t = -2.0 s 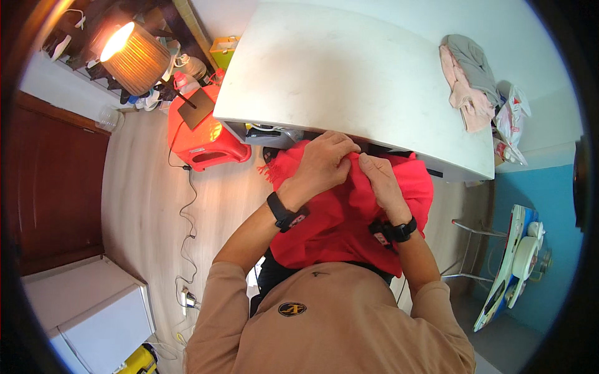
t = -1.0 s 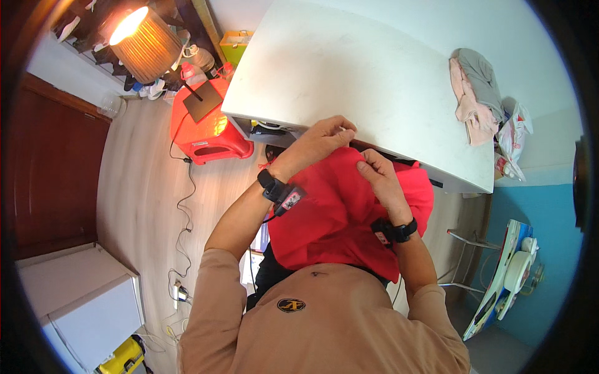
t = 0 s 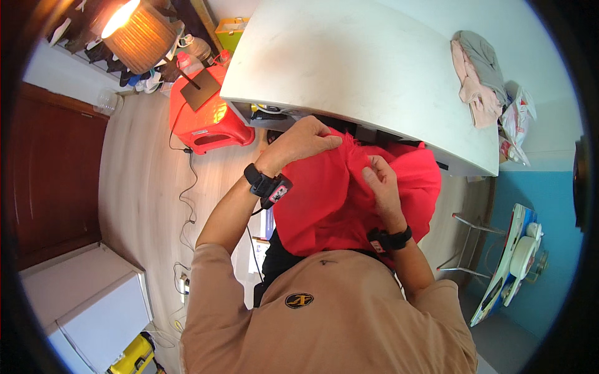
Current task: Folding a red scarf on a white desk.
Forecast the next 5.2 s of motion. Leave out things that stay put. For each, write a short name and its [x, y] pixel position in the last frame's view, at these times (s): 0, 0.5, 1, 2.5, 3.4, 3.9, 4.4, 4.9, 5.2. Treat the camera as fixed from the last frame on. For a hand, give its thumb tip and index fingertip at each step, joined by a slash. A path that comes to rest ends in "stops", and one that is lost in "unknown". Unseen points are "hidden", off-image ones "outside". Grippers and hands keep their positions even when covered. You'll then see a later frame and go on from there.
red fringed scarf: [351, 196] [354, 195] [362, 193] [366, 197] [376, 198] [375, 196] [375, 196] [376, 184] [391, 177]
left hand: [339, 142]/[318, 150] [344, 141]/[329, 145] [348, 160]/[348, 147] [341, 187]/[348, 182] [368, 191]/[372, 185] [371, 184]/[375, 167] [359, 166]/[361, 160] [323, 52]/[325, 48] outside
right hand: [363, 169]/[360, 159] [349, 168]/[347, 163] [357, 171]/[359, 157] [364, 174]/[358, 167] [376, 182]/[372, 175] [374, 184]/[369, 178] [365, 192]/[367, 173] [416, 209]/[417, 200] [457, 225]/[460, 220]

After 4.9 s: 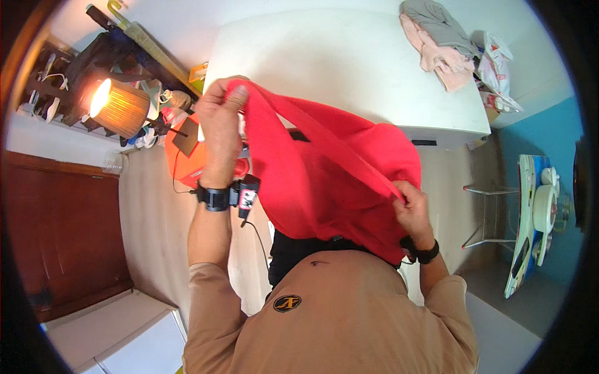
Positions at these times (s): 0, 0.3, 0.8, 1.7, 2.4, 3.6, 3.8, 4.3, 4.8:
red fringed scarf: [332, 182] [333, 166] [327, 150] [323, 120] [328, 107] [328, 177] [327, 178] [321, 182] [317, 175]
left hand: [245, 87]/[245, 83] [206, 55]/[209, 48] [99, 56]/[103, 54] [78, 89]/[83, 88] [79, 98]/[83, 91] [128, 162]/[130, 159] [126, 160]/[129, 158] [128, 166]/[129, 162] [129, 174]/[129, 171]
right hand: [395, 195]/[393, 186] [447, 199]/[448, 192] [490, 201]/[491, 198] [523, 135]/[519, 134] [529, 134]/[526, 130] [454, 224]/[458, 218] [455, 231]/[457, 225] [432, 247]/[432, 228] [436, 230]/[435, 222]

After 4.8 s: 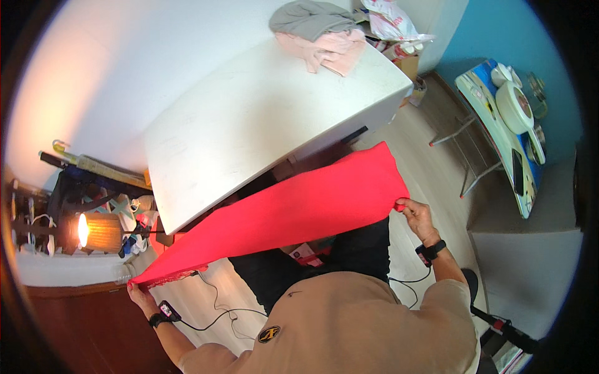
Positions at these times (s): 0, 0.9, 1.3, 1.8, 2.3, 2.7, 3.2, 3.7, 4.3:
red fringed scarf: [285, 213] [246, 139] [241, 110] [257, 149] [259, 146] [250, 135] [224, 133] stops
left hand: [132, 280]/[131, 277] [61, 217]/[62, 213] [98, 143]/[97, 149] [124, 151]/[122, 158] [131, 147]/[129, 152] [134, 156]/[127, 164] [140, 302]/[144, 298] outside unknown
right hand: [403, 208]/[398, 202] outside outside outside [292, 8]/outside [306, 20]/[306, 5] [296, 18]/[298, 3] [220, 145]/[212, 147] [248, 121]/[250, 125]

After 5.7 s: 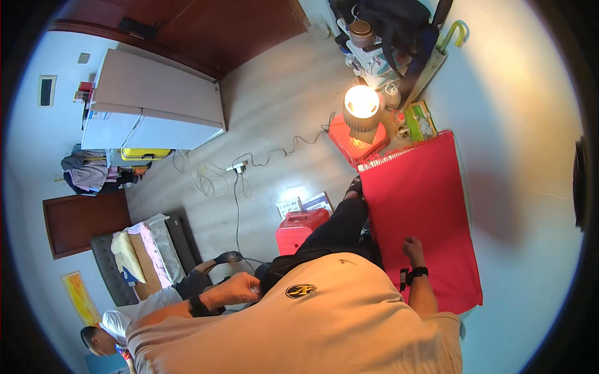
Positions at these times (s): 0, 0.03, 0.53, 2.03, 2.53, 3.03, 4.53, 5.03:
yellow and white plush cushion: hidden hidden hidden [188, 256] [188, 256] [188, 256] [297, 253] [294, 250]
left hand: [258, 298]/[259, 297] [256, 296]/[258, 296] [259, 283]/[254, 277] [354, 223]/[354, 223] [342, 220]/[341, 218] [343, 241]/[343, 235] [292, 221]/[301, 220] [291, 211]/[298, 208]
right hand: [404, 242]/[405, 241] [403, 241]/[404, 240] [406, 230]/[406, 226] [405, 253]/[407, 253] [409, 256]/[409, 252] [409, 282]/[409, 278] [321, 288]/[325, 282] [322, 284]/[326, 280]

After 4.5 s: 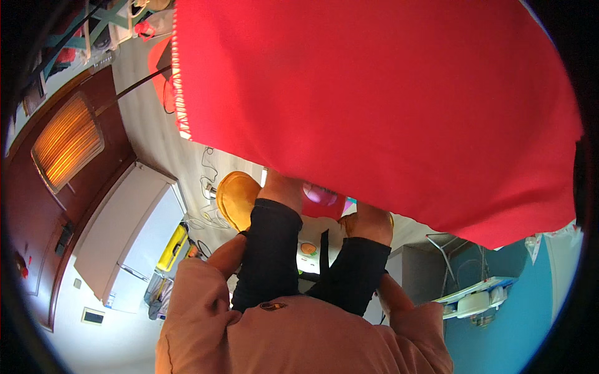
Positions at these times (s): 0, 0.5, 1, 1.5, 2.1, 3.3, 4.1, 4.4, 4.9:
red fringed scarf: [374, 93] [374, 93] [374, 93] [374, 93] [374, 93] [374, 93] [374, 93] [463, 158] [474, 159]
yellow and white plush cushion: [307, 238] [301, 238] [315, 211] [310, 204] [309, 214] [314, 221] stops
left hand: [261, 222]/[269, 209] [252, 210]/[257, 197] [247, 194]/[247, 182] [245, 185]/[244, 174] [233, 192]/[233, 183] [213, 125]/[186, 106] [229, 120]/[218, 94] [237, 116]/[232, 98] [238, 114]/[238, 91]
right hand: [361, 264]/[362, 249] [366, 248]/[369, 235] [363, 226]/[368, 214] [360, 222]/[367, 211] [355, 227]/[363, 217] [431, 216]/[442, 209] [480, 222]/[493, 231] [484, 222]/[493, 223] [484, 228]/[487, 227]

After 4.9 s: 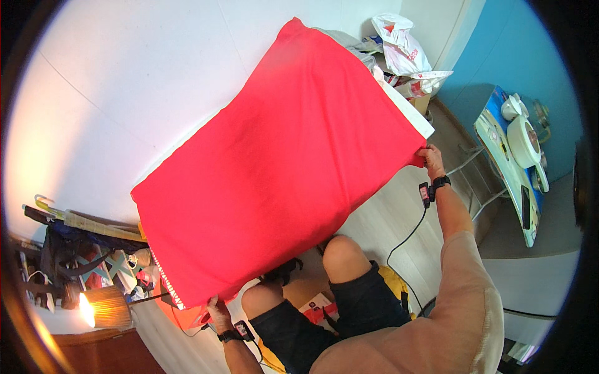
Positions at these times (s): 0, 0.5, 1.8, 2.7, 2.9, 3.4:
left hand: [215, 296]/[208, 286] [214, 297]/[210, 291] [356, 308]/[356, 296] [262, 266]/[266, 258] [275, 251]/[282, 242] [249, 275]/[250, 266]
right hand: [419, 152]/[420, 148] [423, 153]/[421, 151] [436, 92]/[431, 79] [455, 99]/[450, 91] [456, 100]/[452, 91] [460, 109]/[457, 101]

